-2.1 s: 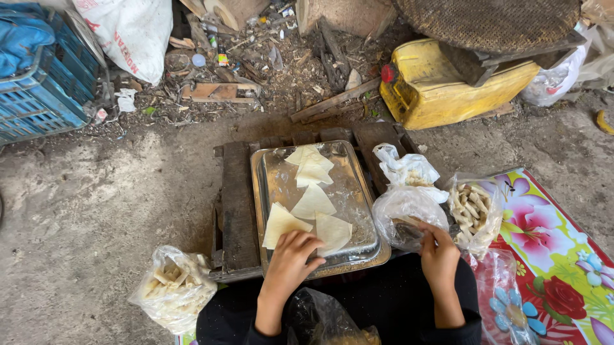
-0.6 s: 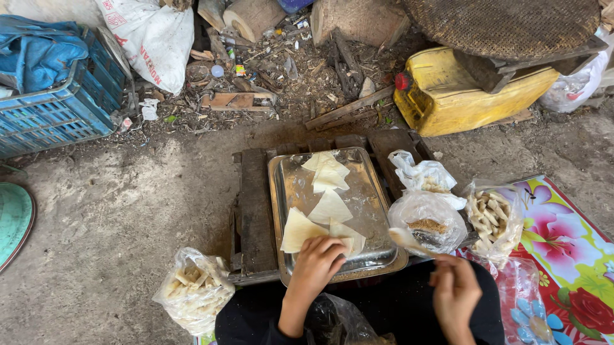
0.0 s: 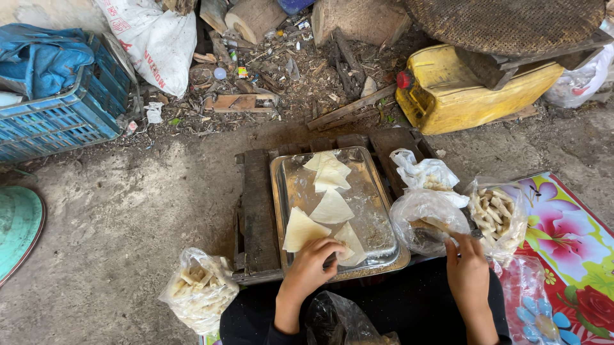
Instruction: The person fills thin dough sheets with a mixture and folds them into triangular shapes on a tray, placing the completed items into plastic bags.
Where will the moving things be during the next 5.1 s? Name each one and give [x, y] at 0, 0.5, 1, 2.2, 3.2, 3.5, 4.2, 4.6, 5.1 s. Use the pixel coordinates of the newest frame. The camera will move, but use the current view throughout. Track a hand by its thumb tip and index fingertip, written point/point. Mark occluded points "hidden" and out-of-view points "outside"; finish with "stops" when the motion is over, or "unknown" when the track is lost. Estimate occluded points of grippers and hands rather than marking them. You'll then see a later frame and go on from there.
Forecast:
thin triangular dough sheet: [348, 244] [349, 244] [345, 237] [343, 231] [342, 231] [342, 227] [348, 219] [351, 226] [359, 247]
left hand: [338, 261]/[342, 250] [345, 256]/[342, 251] [340, 252]/[340, 247] [341, 242]/[339, 239] [339, 239]/[339, 231] [339, 238]/[340, 226] [344, 227]/[345, 210] [347, 235]/[344, 223] [353, 252]/[364, 249]
right hand: [449, 240]/[455, 232] [380, 282]/[377, 265] [350, 259]/[353, 249] [348, 243]/[346, 234] [351, 235]/[345, 228] [349, 232]/[345, 224] [399, 215]/[399, 205] [382, 260]/[378, 235] [423, 252]/[397, 244]

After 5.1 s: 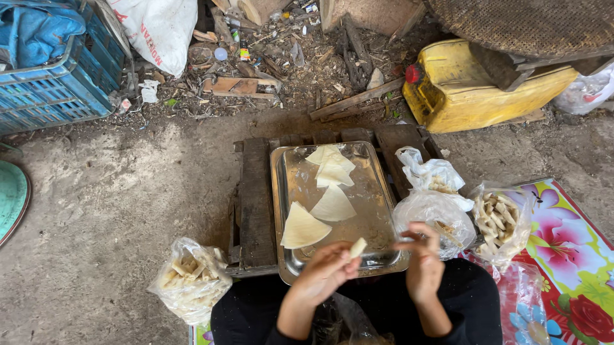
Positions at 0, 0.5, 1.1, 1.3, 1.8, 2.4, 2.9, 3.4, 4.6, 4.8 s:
small wooden spoon: [441, 230] [434, 228] [444, 229] [436, 227] [440, 233] [402, 247] [374, 241] [437, 239] [434, 229] [434, 229]
thin triangular dough sheet: [333, 205] [333, 205] [338, 204] [339, 204] [359, 236] [358, 236] [358, 236] [358, 236] [367, 232] [366, 234]
left hand: [351, 253]/[362, 250] [174, 292]/[158, 287] [336, 227]/[335, 219] [333, 223]/[332, 220] [351, 259]/[350, 250] [339, 252]/[335, 247] [337, 248]/[333, 248] [335, 245]/[332, 242] [358, 253]/[359, 244] [358, 251]/[356, 244]
right hand: [425, 257]/[397, 247] [441, 239]/[451, 231] [464, 238]/[461, 235] [446, 235]/[442, 227] [452, 244]/[445, 234] [428, 265]/[416, 256] [394, 266]/[387, 254] [459, 255]/[460, 248] [383, 263]/[385, 248] [384, 264]/[385, 251]

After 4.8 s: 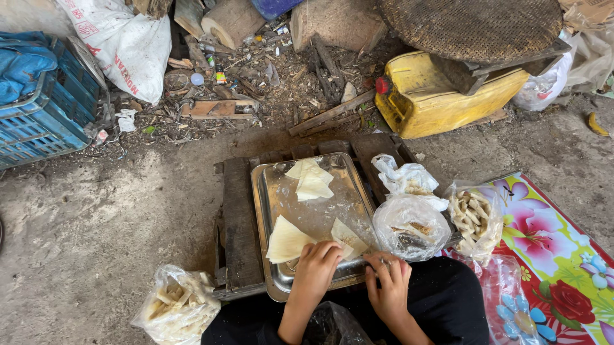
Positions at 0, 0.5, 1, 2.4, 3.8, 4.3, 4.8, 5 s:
left hand: [341, 259]/[340, 252] [333, 261]/[332, 257] [335, 264]/[333, 260] [337, 247]/[333, 248] [337, 245]/[335, 241] [336, 244]/[332, 240] [336, 244]/[334, 233] [336, 244]/[336, 231]
right hand: [368, 269]/[368, 256] [357, 280]/[358, 266] [344, 273]/[347, 256] [344, 253]/[344, 245] [348, 248]/[343, 239] [344, 244]/[344, 232] [342, 239]/[342, 231] [344, 238]/[343, 229]

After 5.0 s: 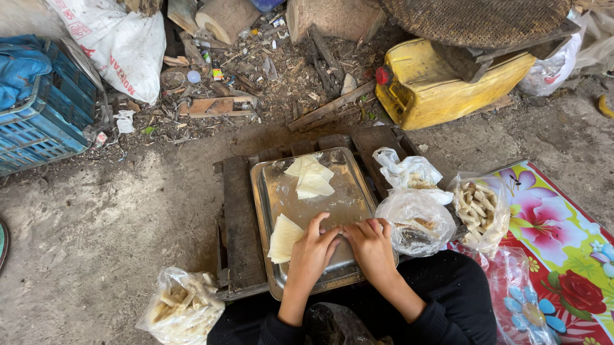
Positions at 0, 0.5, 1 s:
thin triangular dough sheet: [342, 232] [343, 229] [273, 244]
left hand: [339, 242]/[339, 228] [338, 240]/[339, 225] [273, 246]/[269, 240]
right hand: [347, 235]/[347, 226] [351, 232]/[350, 224] [404, 237]/[409, 230]

